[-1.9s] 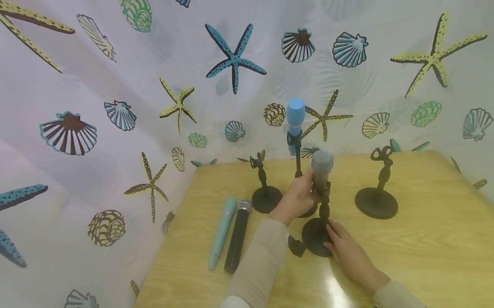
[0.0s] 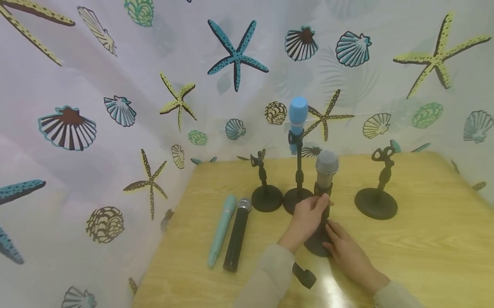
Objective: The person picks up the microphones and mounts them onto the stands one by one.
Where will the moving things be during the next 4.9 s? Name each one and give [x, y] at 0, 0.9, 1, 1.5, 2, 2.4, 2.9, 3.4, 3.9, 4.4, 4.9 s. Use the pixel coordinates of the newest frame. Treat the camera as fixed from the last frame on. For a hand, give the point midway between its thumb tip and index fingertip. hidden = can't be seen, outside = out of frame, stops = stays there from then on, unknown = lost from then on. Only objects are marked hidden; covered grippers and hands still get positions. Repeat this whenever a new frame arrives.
gray microphone: [326, 170] [327, 177] [326, 177] [327, 176] [327, 176] [326, 176] [326, 177] [325, 177] [325, 166] [326, 159] [325, 152]
left hand: [326, 197] [331, 203] [331, 205] [328, 207] [327, 207] [327, 206] [324, 203] [324, 201] [326, 192] [327, 188] [328, 182]

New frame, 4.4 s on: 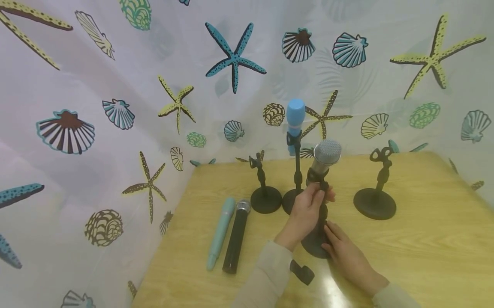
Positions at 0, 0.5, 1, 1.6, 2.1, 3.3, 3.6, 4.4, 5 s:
gray microphone: [323, 160] [323, 153] stops
left hand: [325, 188] [326, 182] [326, 179] [325, 181] [326, 181] [328, 203] stops
right hand: [322, 231] [321, 232] [321, 231] [316, 210] [323, 209] [319, 216] [319, 232] stops

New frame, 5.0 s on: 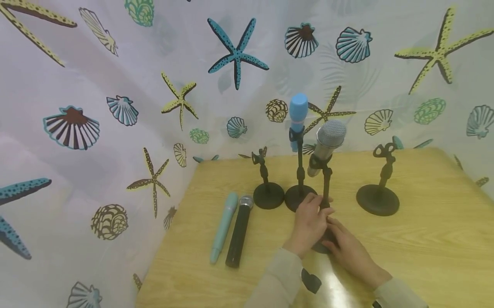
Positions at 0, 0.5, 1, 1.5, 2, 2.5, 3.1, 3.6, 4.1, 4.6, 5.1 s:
gray microphone: [326, 145] [326, 146] [327, 146] [327, 146] [324, 145] [326, 146] [334, 139] [340, 133] [347, 125] [349, 119] [350, 117]
black microphone stand with round base: [325, 205] [325, 206] [326, 205] [325, 205] [324, 208] [325, 208] [330, 201] [335, 195] [340, 187] [342, 179] [343, 177]
left hand: [329, 202] [331, 203] [333, 202] [331, 202] [321, 223] [316, 233] [320, 229] [324, 222] [328, 214] [333, 213] [323, 209]
right hand: [322, 228] [321, 228] [320, 227] [320, 227] [323, 230] [323, 230] [328, 225] [334, 223] [340, 216] [341, 207] [341, 207]

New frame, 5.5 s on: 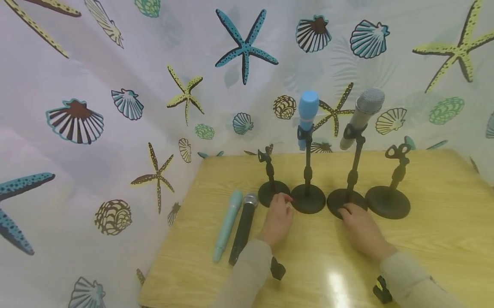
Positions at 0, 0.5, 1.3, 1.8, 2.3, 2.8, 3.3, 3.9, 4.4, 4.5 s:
black microphone stand with round base: [272, 181] [273, 182] [272, 189] [279, 198] [294, 213] [310, 222] [314, 226] stops
black microphone with silver mesh head: [243, 228] [243, 228] [243, 228] [243, 228] [243, 228] [243, 228] [243, 228] [245, 220] [257, 232] [258, 233]
left hand: [290, 201] [271, 182] [273, 190] [281, 205] [297, 213] [312, 224] [310, 226] [258, 214] [257, 216] [258, 218]
right hand: [337, 211] [293, 209] [283, 212] [285, 217] [298, 226] [309, 233] [311, 232] [312, 236] stops

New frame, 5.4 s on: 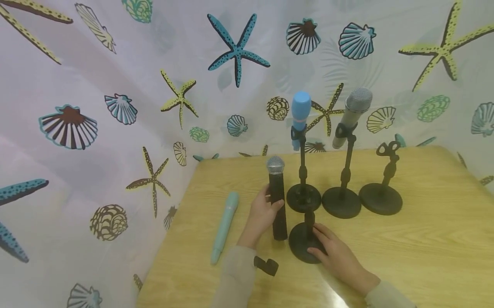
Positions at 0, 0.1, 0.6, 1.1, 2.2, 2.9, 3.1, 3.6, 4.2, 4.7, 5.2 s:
black microphone with silver mesh head: [277, 198] [279, 191] [289, 174] [301, 175] [305, 181] [304, 177] [306, 177] [307, 179] [309, 184] [309, 181] [312, 180]
left hand: [277, 189] [279, 186] [290, 175] [300, 174] [308, 189] [307, 188] [309, 187] [312, 186] [312, 192] stops
right hand: [308, 234] [308, 235] [309, 234] [308, 234] [306, 237] [314, 188] [309, 187] [310, 189] [313, 190] [313, 191] [316, 195]

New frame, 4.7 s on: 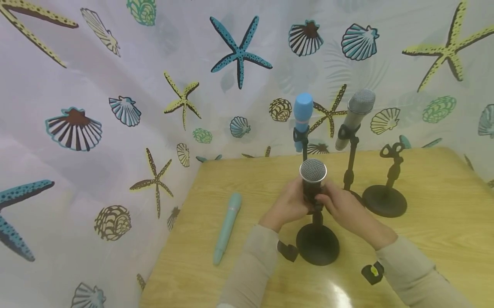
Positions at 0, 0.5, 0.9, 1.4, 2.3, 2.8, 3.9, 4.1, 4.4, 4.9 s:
left hand: [312, 194] [316, 192] [318, 193] [315, 192] [316, 189] [311, 202] [321, 208] stops
right hand: [315, 193] [319, 197] [320, 200] [315, 213] [319, 236] stops

